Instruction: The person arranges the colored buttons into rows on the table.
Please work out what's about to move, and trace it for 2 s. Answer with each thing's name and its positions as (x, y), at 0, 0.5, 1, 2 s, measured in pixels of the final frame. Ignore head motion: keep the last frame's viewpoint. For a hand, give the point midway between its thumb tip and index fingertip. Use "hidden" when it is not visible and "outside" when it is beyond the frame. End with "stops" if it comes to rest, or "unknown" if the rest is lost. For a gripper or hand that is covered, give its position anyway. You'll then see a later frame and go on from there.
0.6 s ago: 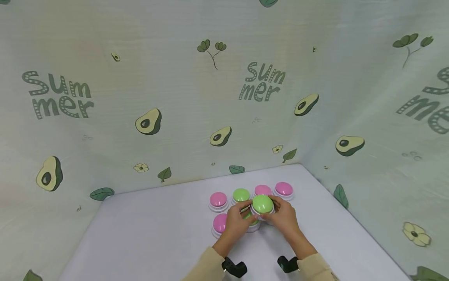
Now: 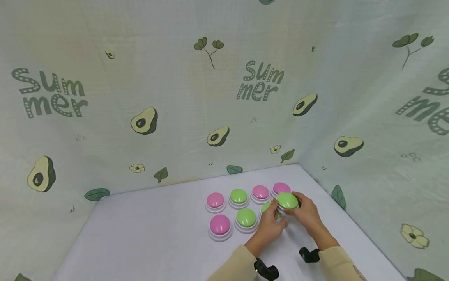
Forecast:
green button with white base: (288, 202) (295, 205) stops
left hand: (286, 212) (298, 217) (300, 221) (299, 223)
right hand: (293, 205) (301, 208) stops

